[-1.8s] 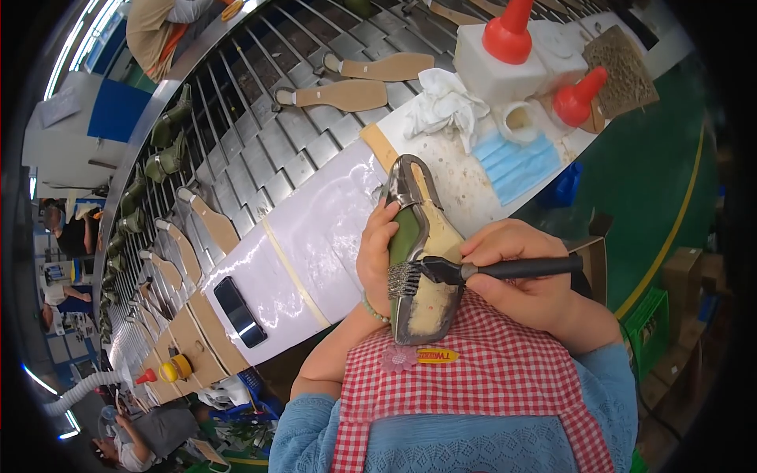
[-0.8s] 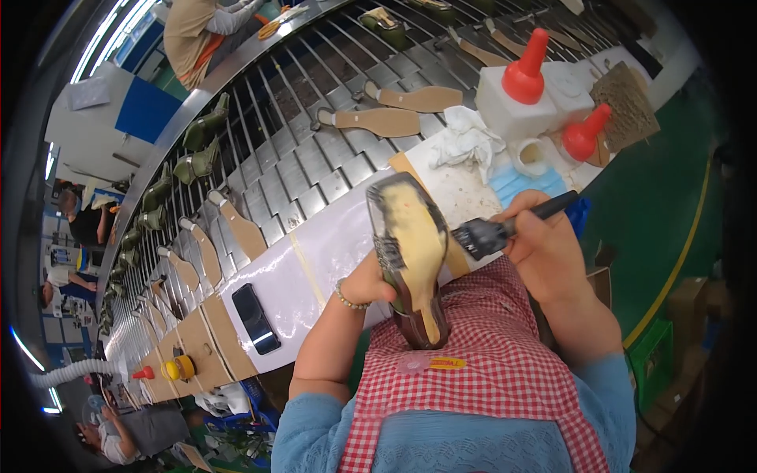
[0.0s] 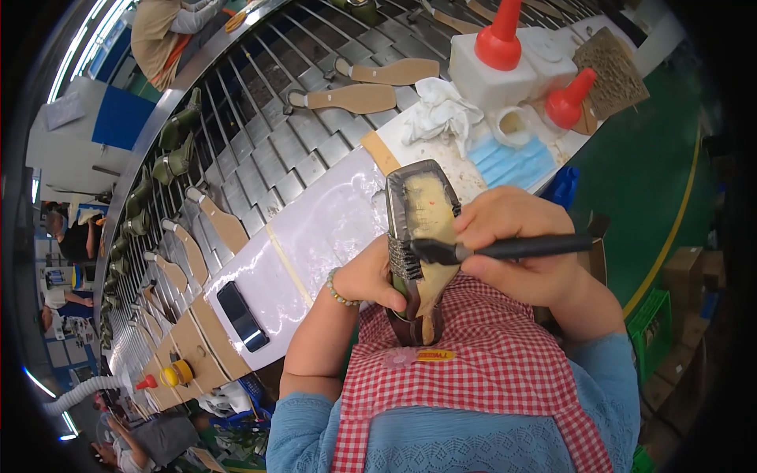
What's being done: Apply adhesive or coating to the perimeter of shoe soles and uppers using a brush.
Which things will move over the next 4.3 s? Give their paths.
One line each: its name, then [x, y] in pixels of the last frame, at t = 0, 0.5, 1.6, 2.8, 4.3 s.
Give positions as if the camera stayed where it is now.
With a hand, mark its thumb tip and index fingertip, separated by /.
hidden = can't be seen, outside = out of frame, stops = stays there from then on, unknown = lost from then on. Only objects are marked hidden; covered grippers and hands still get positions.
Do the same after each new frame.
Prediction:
black-handled glue brush: [499, 248] [563, 128] [530, 126] [463, 318] [418, 258]
metallic shoe on green last: [421, 251] [390, 250] [352, 245] [400, 259] [345, 295]
left hand: [399, 309]/[438, 240] [367, 286]/[393, 228] [299, 254]/[365, 220] [366, 247]/[416, 230] [378, 319]/[352, 275]
right hand: [469, 263]/[476, 244] [548, 134]/[556, 124] [551, 123]/[544, 131] [439, 334]/[444, 315] [398, 265]/[402, 253]

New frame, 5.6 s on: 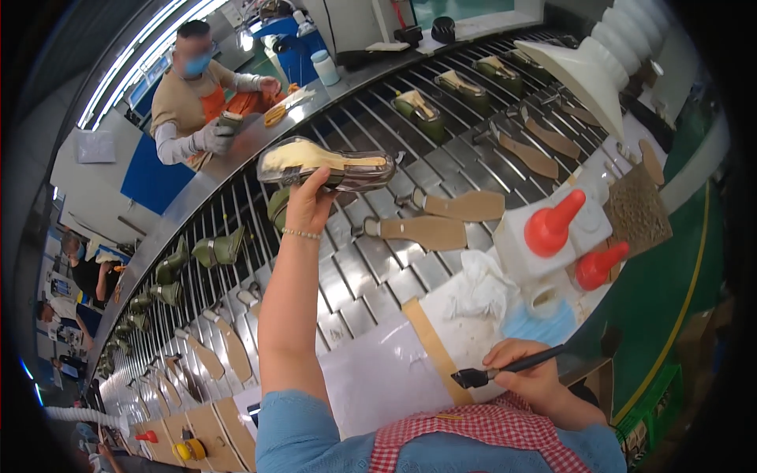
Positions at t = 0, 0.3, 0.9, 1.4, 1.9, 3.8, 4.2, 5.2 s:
black-handled glue brush: [511, 367] [509, 336] [541, 328] [564, 296] [553, 297] outside [478, 472] [455, 470]
metallic shoe on green last: [325, 166] [352, 139] [369, 150] stops
metallic shoe on green last: [279, 209] [279, 209] [291, 222] [312, 378] [344, 409] [408, 469] [357, 461] outside
left hand: [322, 171]/[319, 155] [351, 146]/[342, 132] [289, 240]/[270, 219] [251, 322]/[265, 319] [343, 385]/[340, 367] [430, 437]/[388, 420] [378, 434]/[365, 398] outside/[417, 442]
right hand: [497, 379]/[496, 367] [498, 351]/[497, 338] [533, 333]/[539, 320] [557, 307]/[565, 295] [549, 307]/[553, 295] outside outside/[465, 472] outside/[438, 469]

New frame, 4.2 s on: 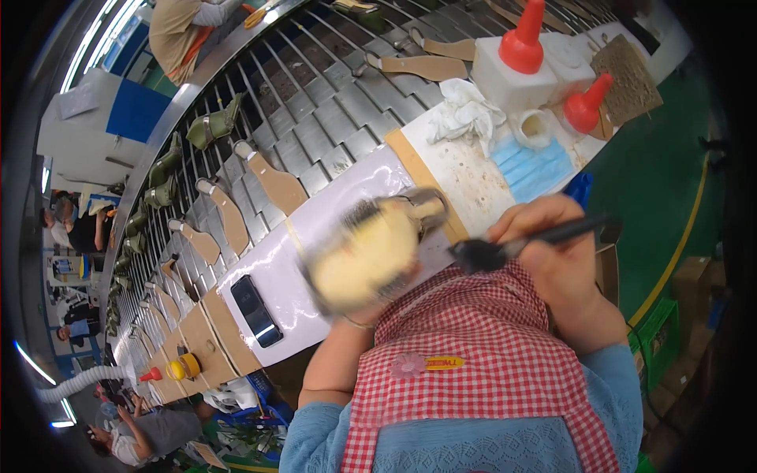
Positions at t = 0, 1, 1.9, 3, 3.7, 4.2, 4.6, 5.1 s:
black-handled glue brush: [529, 240] [498, 246] [553, 132] [573, 148] [475, 293] [486, 302] [489, 245] [428, 253]
metallic shoe on green last: [373, 252] [426, 263] [369, 265] [391, 245] [399, 265] [395, 265] [335, 274] [358, 300]
left hand: [393, 249]/[374, 211] [428, 301]/[439, 253] [355, 291]/[366, 243] [348, 209]/[388, 198] [373, 240]/[395, 223] [366, 236]/[387, 221] [365, 290]/[330, 245] [398, 331]/[348, 271]
right hand: [509, 269]/[512, 243] [473, 267]/[476, 246] [542, 139]/[551, 128] [596, 145]/[580, 142] [452, 310]/[454, 290] [467, 329]/[466, 304] [480, 253]/[481, 230] [414, 263]/[413, 249]

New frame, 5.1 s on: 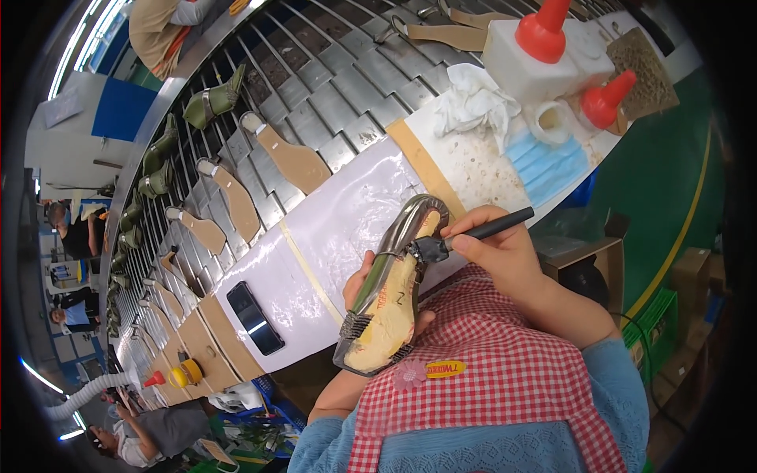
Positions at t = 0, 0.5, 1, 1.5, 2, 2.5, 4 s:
black-handled glue brush: [472, 233] [476, 248] [479, 235] [520, 195] [498, 138] [470, 129] [574, 131]
metallic shoe on green last: [390, 286] [388, 291] [366, 278] [252, 44] [301, 11] [324, 7] [324, 7]
metallic shoe on green last: [214, 101] [214, 101] [214, 101] [214, 101] [214, 101] [213, 98] [321, 258]
left hand: [437, 317]/[381, 256] [433, 323]/[394, 267] [401, 298]/[369, 254] [247, 60]/[240, 43] [296, 20]/[291, 9] [222, 111]/[216, 81] [379, 254]/[327, 210]
right hand: [458, 244]/[456, 230] [452, 250]/[458, 239] [452, 256]/[454, 236] [503, 210]/[502, 193] [490, 150]/[487, 135] [463, 143]/[460, 127] [563, 138]/[568, 132]

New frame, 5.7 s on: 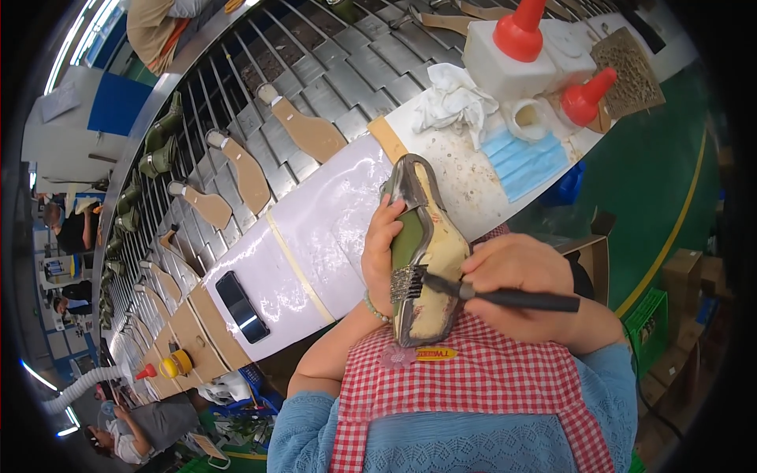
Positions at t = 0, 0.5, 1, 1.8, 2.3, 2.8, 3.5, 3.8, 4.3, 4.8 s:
black-handled glue brush: [500, 297] [513, 211] [481, 273] [476, 305] [469, 328] [495, 257] [431, 217] [418, 214] [394, 214] [396, 217]
metallic shoe on green last: [421, 251] [348, 234] [404, 256] [405, 270] [405, 275] [368, 271] [349, 259] [348, 258] [342, 264] [339, 264]
left hand: [425, 243]/[397, 223] [300, 241]/[371, 175] [373, 282]/[420, 228] [369, 291]/[421, 238] [376, 302]/[422, 249] [370, 280]/[378, 235] [340, 229]/[342, 216] [344, 231]/[341, 225] [338, 226]/[334, 222] [338, 227]/[335, 222]
right hand: [471, 305]/[482, 288] [533, 212]/[515, 192] [444, 280]/[454, 259] [443, 308]/[454, 293] [436, 324]/[452, 314] [482, 262]/[485, 243] [418, 216]/[420, 208] [406, 214]/[407, 205] [379, 217]/[382, 204] [377, 226]/[380, 211]

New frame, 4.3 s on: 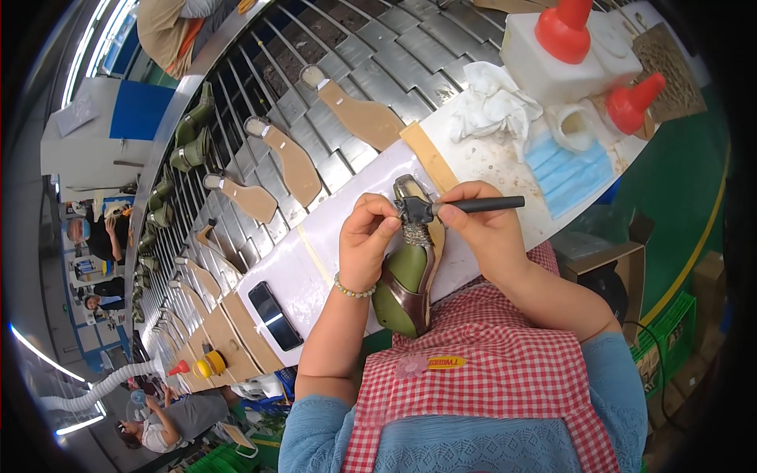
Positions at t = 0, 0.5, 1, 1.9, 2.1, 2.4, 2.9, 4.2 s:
black-handled glue brush: [461, 207] [465, 210] [491, 220] [477, 250] [474, 247] [484, 245] hidden [608, 127]
metallic shoe on green last: [409, 260] [407, 261] [409, 260] [418, 256] [416, 256] [417, 256] [418, 255] [393, 262]
left hand: [399, 219]/[395, 215] [399, 220]/[395, 215] [396, 230]/[397, 219] [395, 244]/[407, 220] [394, 247]/[407, 221] unknown
right hand: [445, 210]/[447, 196] [446, 220]/[448, 204] [473, 223]/[479, 209] [462, 252]/[468, 237] [461, 249]/[466, 232] [467, 247]/[474, 232] unknown

